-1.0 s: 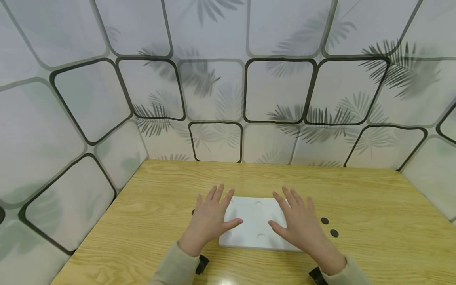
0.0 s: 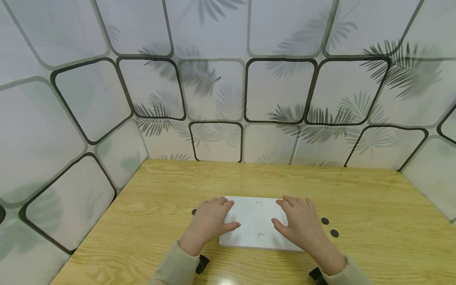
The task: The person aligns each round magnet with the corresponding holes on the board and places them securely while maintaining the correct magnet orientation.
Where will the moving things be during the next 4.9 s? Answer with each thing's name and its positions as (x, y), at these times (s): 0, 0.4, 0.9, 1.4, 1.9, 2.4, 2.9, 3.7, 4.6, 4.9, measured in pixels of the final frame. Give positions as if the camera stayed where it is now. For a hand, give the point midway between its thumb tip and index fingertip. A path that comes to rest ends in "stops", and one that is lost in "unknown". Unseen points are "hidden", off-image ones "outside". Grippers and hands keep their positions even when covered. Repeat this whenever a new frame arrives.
left hand: (236, 215) (237, 218) (238, 222) (239, 226) (236, 229) (235, 233) stops
right hand: (275, 211) (276, 212) (287, 211) (301, 213) (310, 213) (314, 214) (320, 217) (329, 223) (332, 229) (333, 231)

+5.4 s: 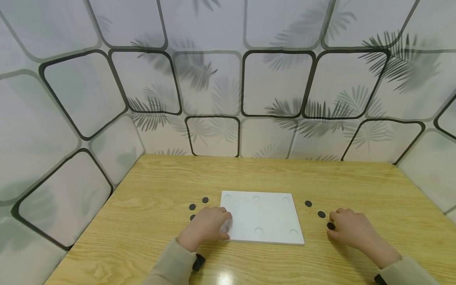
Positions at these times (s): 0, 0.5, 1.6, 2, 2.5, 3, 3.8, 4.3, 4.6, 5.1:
round black magnet: (331, 226) (331, 227) (329, 228) (321, 227) (310, 225) (300, 224) (295, 229) stops
right hand: (330, 229) (329, 230) (330, 230) (321, 229) (310, 228) (301, 227) (298, 232) stops

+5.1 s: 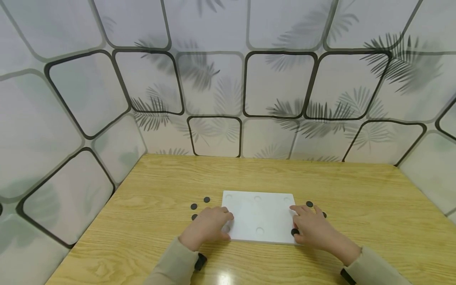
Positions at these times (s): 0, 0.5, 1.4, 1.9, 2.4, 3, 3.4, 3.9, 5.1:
right hand: (298, 233) (298, 234) (299, 234) (301, 231) (304, 227) (313, 223) (316, 222) (319, 218) (321, 217)

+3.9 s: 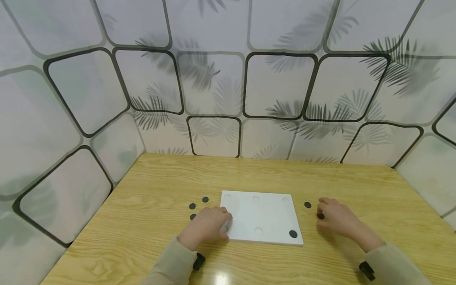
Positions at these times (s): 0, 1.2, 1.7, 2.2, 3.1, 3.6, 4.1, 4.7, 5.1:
round black magnet: (321, 216) (321, 216) (320, 216) (319, 219) (306, 213) (298, 211) (292, 205) (288, 202) (287, 200)
right hand: (318, 218) (319, 218) (320, 218) (321, 221) (307, 215) (300, 213) (293, 208) (290, 203) (288, 202)

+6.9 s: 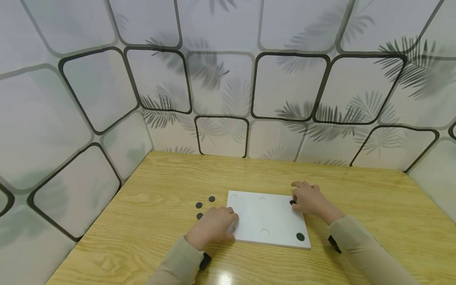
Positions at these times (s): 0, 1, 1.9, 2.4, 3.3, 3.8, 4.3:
right hand: (294, 204) (303, 204) (311, 212) (312, 213) (316, 211) (317, 212) (309, 214)

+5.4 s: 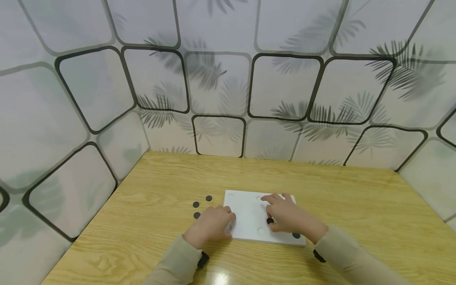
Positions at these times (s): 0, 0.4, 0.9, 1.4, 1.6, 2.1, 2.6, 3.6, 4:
round black magnet: (270, 221) (263, 226) (261, 230) stops
right hand: (272, 222) (265, 228) (264, 232) (265, 232) (265, 232) (262, 230) (262, 222) (276, 220) (285, 220)

